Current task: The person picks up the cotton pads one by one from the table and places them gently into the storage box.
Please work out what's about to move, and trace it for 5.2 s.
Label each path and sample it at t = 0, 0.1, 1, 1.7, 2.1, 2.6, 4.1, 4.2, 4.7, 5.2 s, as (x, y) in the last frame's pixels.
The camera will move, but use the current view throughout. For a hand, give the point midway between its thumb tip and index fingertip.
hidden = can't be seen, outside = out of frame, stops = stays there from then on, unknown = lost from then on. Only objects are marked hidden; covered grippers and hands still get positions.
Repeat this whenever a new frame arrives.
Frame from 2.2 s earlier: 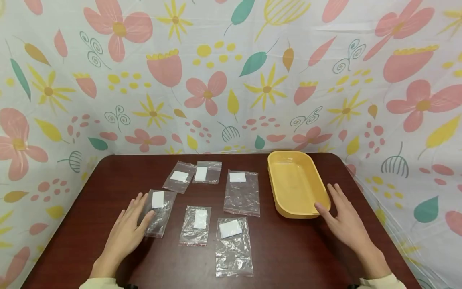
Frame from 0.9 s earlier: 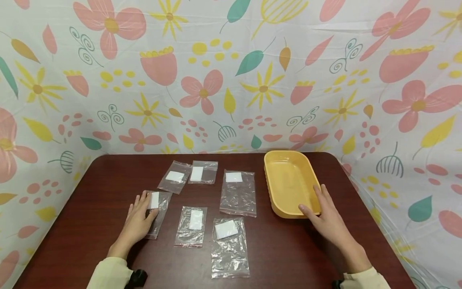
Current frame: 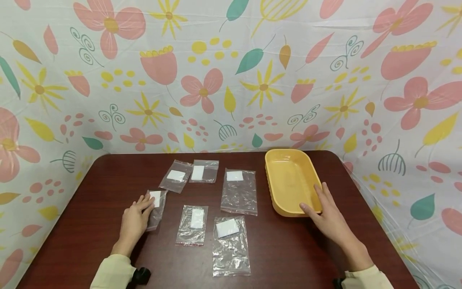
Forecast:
cotton pad in clear zip bag: (155, 210) (155, 210) (157, 203) (178, 195) (199, 193) (222, 189) (288, 183) (290, 183) (298, 185) (299, 189)
left hand: (161, 201) (160, 201) (163, 194) (185, 184) (205, 180) (229, 177) (297, 174) (300, 174) (307, 176) (304, 181)

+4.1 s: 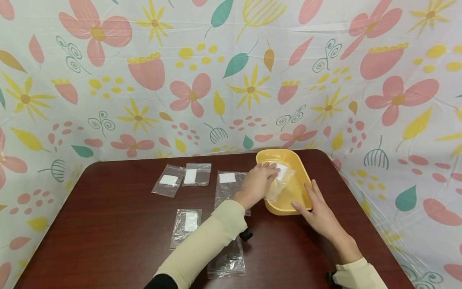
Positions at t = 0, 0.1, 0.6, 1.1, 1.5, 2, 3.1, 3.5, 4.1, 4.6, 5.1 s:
cotton pad in clear zip bag: (278, 181) (281, 182) (289, 183) (289, 187) (288, 189) (279, 190) stops
left hand: (286, 173) (290, 173) (297, 175) (294, 179) (294, 180) (294, 175) (245, 182) (213, 194) (200, 212) (201, 221) (200, 223)

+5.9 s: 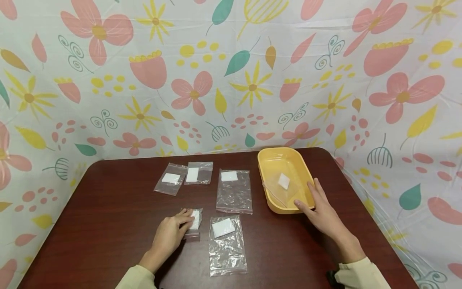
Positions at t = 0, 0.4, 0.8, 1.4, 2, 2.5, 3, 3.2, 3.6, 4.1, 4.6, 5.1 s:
cotton pad in red-striped zip bag: (193, 224) (192, 224) (193, 217) (205, 206) (222, 198) (236, 193) (250, 187) (253, 185) (262, 181) (278, 177) (286, 180) (288, 184)
left hand: (201, 221) (200, 219) (201, 213) (213, 201) (229, 194) (245, 189) (259, 183) (262, 180) (272, 177) (286, 173) (297, 173) (293, 180)

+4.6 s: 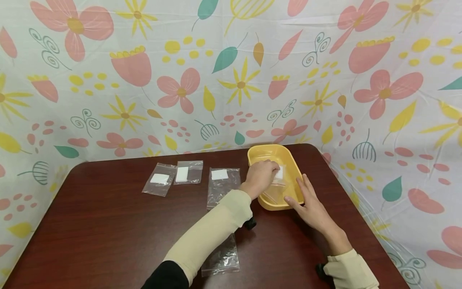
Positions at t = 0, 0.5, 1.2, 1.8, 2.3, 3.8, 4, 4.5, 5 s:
cotton pad in red-striped zip bag: (276, 177) (278, 181) (277, 185) stops
cotton pad in large crinkled zip bag: (224, 254) (224, 254) (224, 254) (224, 254) (224, 254) (224, 254) (223, 250) (221, 246) (222, 244)
left hand: (287, 170) (283, 177) (280, 181) (285, 180) (281, 177) (233, 229) stops

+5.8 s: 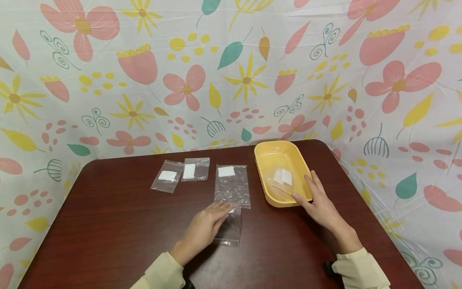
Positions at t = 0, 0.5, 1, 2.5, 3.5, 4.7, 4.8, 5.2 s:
cotton pad in large crinkled zip bag: (229, 226) (238, 212) (248, 204) (282, 183) (290, 182) stops
left hand: (238, 211) (247, 201) (258, 192) (292, 171) (300, 170) (292, 180) (292, 180) (296, 177)

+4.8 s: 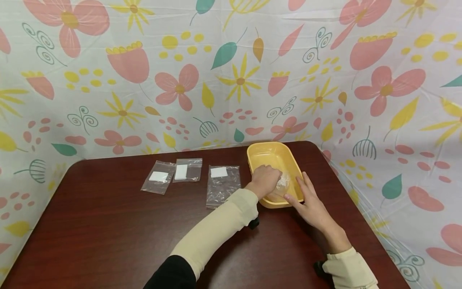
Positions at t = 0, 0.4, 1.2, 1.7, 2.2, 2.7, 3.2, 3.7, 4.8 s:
cotton pad in large crinkled zip bag: (282, 184) (280, 184) (271, 180) stops
left hand: (284, 181) (288, 178) (272, 168) (247, 171) (221, 174) (189, 171) (174, 167) stops

